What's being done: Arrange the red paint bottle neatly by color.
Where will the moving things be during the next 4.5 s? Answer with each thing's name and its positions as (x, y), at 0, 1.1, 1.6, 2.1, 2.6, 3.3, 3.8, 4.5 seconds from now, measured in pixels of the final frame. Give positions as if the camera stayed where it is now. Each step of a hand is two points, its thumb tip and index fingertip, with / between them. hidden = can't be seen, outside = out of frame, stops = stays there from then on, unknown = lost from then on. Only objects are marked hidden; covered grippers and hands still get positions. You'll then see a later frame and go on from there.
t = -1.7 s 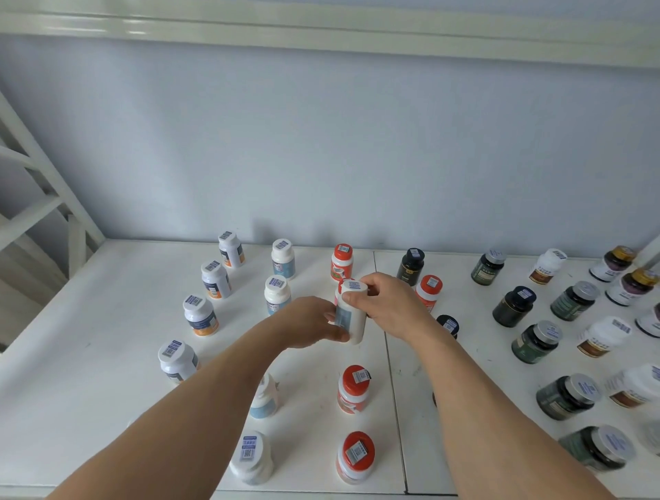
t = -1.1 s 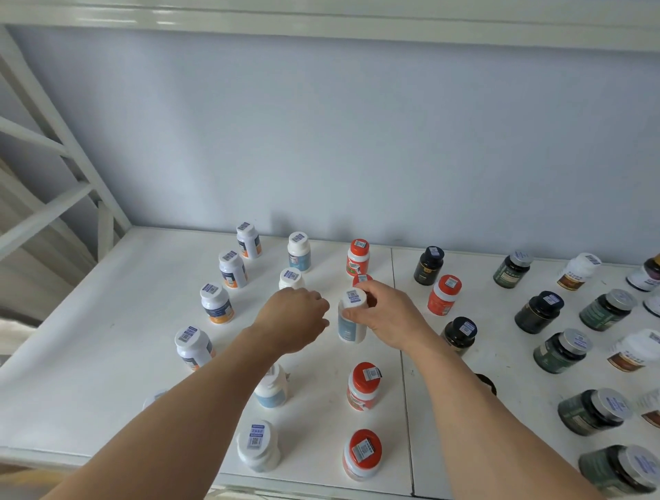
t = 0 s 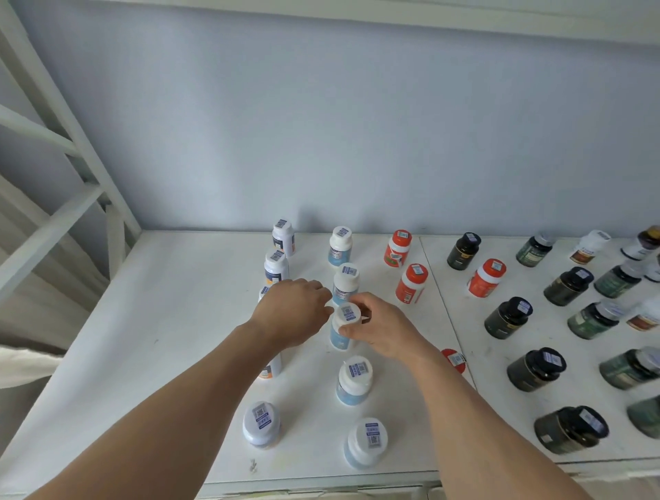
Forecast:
white bottle with light blue label: (344, 325) hidden (357, 330) stops
red bottle with red cap: (411, 283) (419, 274) (424, 266) (419, 269) (415, 285) stops
red bottle with red cap: (398, 248) (398, 248) (398, 248) (398, 248) (398, 248) (398, 247) (406, 236) (408, 230)
left hand: (332, 299)/(323, 296) (416, 295)/(398, 266) (423, 281)/(415, 278) (408, 284)/(400, 264) (401, 280)/(398, 261) (393, 253)/(385, 241) (407, 251)/(397, 246) (408, 247)/(399, 237)
right hand: (339, 327)/(346, 298) (418, 273)/(416, 255) (419, 253)/(419, 243) (416, 263)/(416, 247) (415, 286)/(412, 262) (401, 242)/(398, 226) (405, 221)/(409, 215) (407, 213)/(415, 211)

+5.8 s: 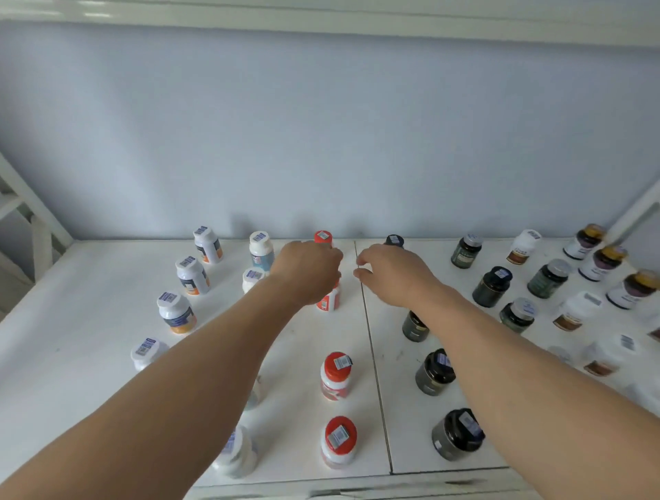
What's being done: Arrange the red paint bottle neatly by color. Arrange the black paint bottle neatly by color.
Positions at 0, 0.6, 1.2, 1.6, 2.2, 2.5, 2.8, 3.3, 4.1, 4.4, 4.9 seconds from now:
black bottle with black cap: (458, 433) (458, 433) (458, 433) (458, 433) (462, 435) (469, 431) (481, 437) (470, 430) (461, 436) stops
black bottle with black cap: (435, 372) (435, 372) (435, 372) (435, 372) (435, 372) (435, 372) (435, 372) (435, 372) (435, 372) (439, 375) (445, 355)
left hand: (336, 264)/(331, 257) (424, 404)/(409, 376) (452, 494)/(423, 443) (447, 484)/(421, 447) (466, 477)/(436, 425) (472, 468)/(447, 424) (482, 479)/(463, 436) (469, 463)/(447, 412) (438, 424)/(422, 377) (431, 395)/(413, 357) (449, 376)/(432, 353)
right hand: (356, 264)/(357, 257) (473, 379)/(467, 359) (474, 485)/(471, 435) (475, 479)/(472, 436) (463, 445)/(453, 395) (471, 433)/(464, 401) (476, 429)/(478, 404) (473, 429)/(467, 394) (472, 387)/(470, 355) (444, 376)/(435, 338) (445, 347)/(443, 328)

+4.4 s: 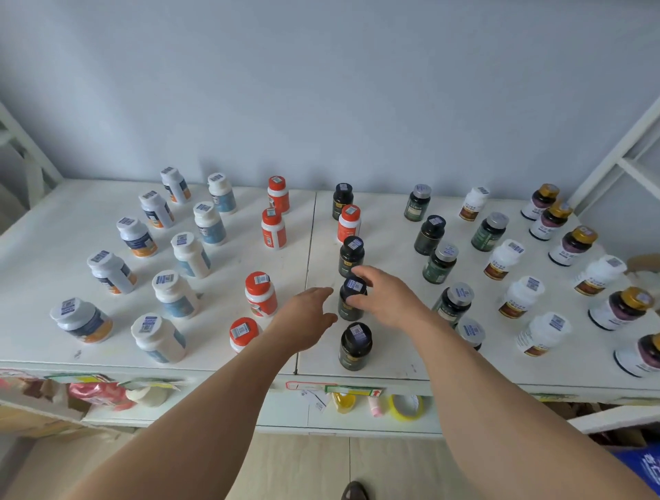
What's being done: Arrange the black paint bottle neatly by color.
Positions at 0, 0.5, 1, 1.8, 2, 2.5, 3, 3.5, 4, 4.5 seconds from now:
black bottle with black cap: (352, 299) (356, 280) (354, 278) (355, 295) stops
black bottle with black cap: (352, 255) (352, 255) (352, 255) (352, 255) (352, 255) (356, 243) (350, 236) (355, 254) (353, 262) (353, 262)
left hand: (337, 312)/(332, 283) (353, 296)/(347, 280) (348, 292)/(344, 277) (336, 281)/(334, 259) (336, 266)/(331, 246) (348, 252)/(347, 238) (341, 240)/(343, 229) (339, 255)/(342, 240) (337, 241)/(337, 226) (339, 229)/(336, 215)
right hand: (349, 296)/(352, 268) (346, 267)/(354, 256) (344, 261)/(356, 249) (353, 261)/(367, 242) (349, 247)/(358, 228) (349, 230)/(354, 220) (340, 215)/(352, 213) (350, 244)/(354, 233) (348, 241)/(362, 223) (343, 216)/(349, 206)

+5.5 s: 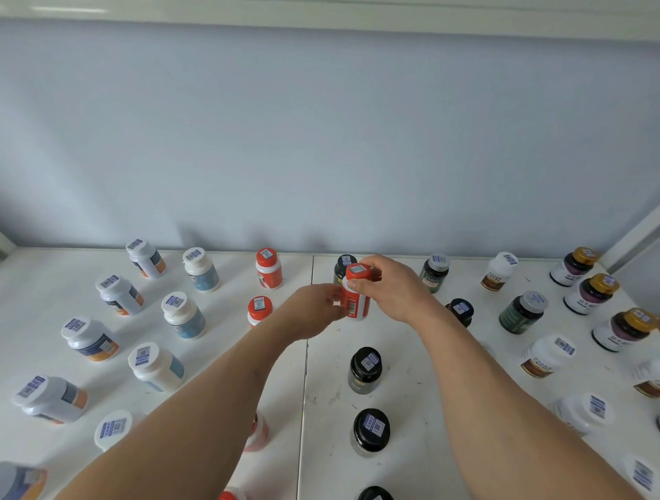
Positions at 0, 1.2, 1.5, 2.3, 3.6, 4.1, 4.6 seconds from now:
red bottle with red cap: (357, 291) (257, 354) (249, 362) (258, 371) stops
black bottle with black cap: (344, 267) (344, 267) (344, 267) (344, 267) (354, 247) (352, 262) (346, 271)
left hand: (345, 306)/(345, 290) (227, 337)/(230, 332) (220, 349)/(224, 341) (274, 312)/(274, 307) (348, 261)/(345, 249) (340, 270)/(335, 256) (329, 274)/(321, 272)
right hand: (349, 280)/(355, 267) (240, 354)/(259, 324) (229, 364)/(255, 332) (294, 306)/(314, 284) (346, 232)/(354, 227) (346, 255)/(350, 247) (345, 271)/(348, 256)

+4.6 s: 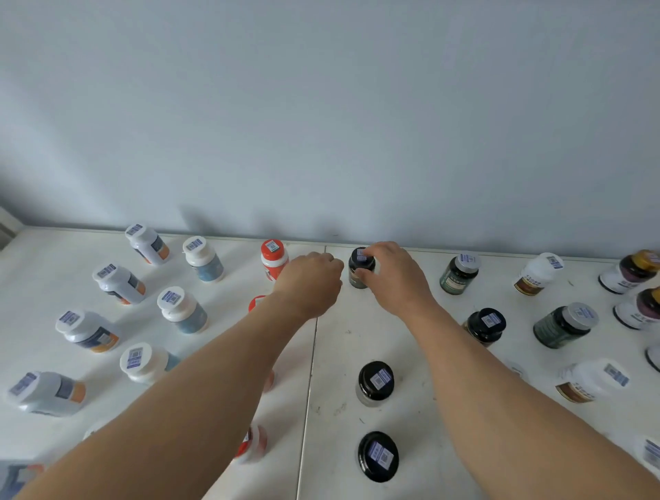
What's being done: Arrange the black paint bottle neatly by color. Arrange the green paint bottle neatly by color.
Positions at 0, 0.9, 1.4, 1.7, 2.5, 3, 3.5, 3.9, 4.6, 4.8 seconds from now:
green bottle with silver cap: outside outside outside outside outside outside outside outside outside (539, 491)
left hand: (339, 273)/(331, 270) (405, 426)/(396, 401) outside outside outside outside outside outside outside/(495, 487) outside/(486, 445)
right hand: (358, 270)/(363, 252) (422, 440)/(429, 404) outside outside outside outside outside outside outside/(575, 463) (532, 499)/(528, 429)

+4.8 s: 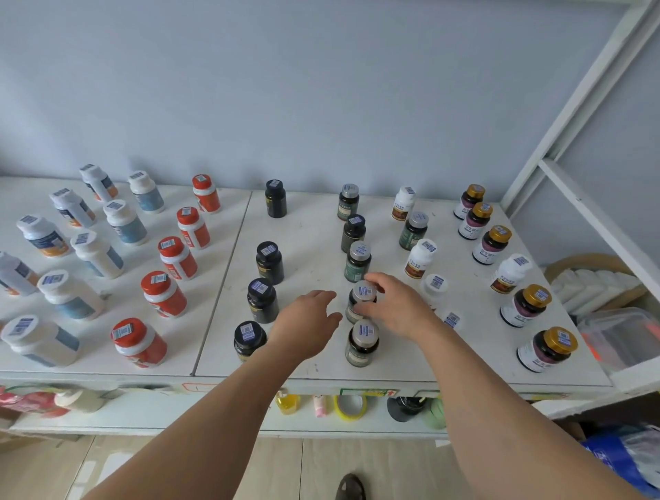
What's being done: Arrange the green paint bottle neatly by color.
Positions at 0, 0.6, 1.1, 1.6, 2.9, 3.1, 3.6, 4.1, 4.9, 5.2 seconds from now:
green bottle with silver cap: (361, 302) (365, 282) (363, 287) (364, 300) stops
black bottle with black cap: (353, 232) (353, 232) (353, 232) (353, 232) (353, 232) (353, 232) (353, 232) (353, 230) (361, 207) (361, 207)
left hand: (339, 308)/(334, 284) (362, 301)/(359, 281) (357, 302)/(355, 280) (344, 286)/(339, 263) (352, 267)/(358, 252) (353, 265)/(358, 248) (334, 250)/(338, 233) (339, 234)/(340, 217) (344, 218)/(362, 208) (350, 216)/(363, 203)
right hand: (354, 305)/(364, 275) (356, 273)/(363, 262) (357, 282)/(361, 267) (359, 276)/(369, 257) (355, 238)/(365, 233) (356, 239)/(365, 233) (349, 249)/(363, 232) (352, 228)/(351, 214) (353, 196)/(364, 192) (354, 195)/(364, 191)

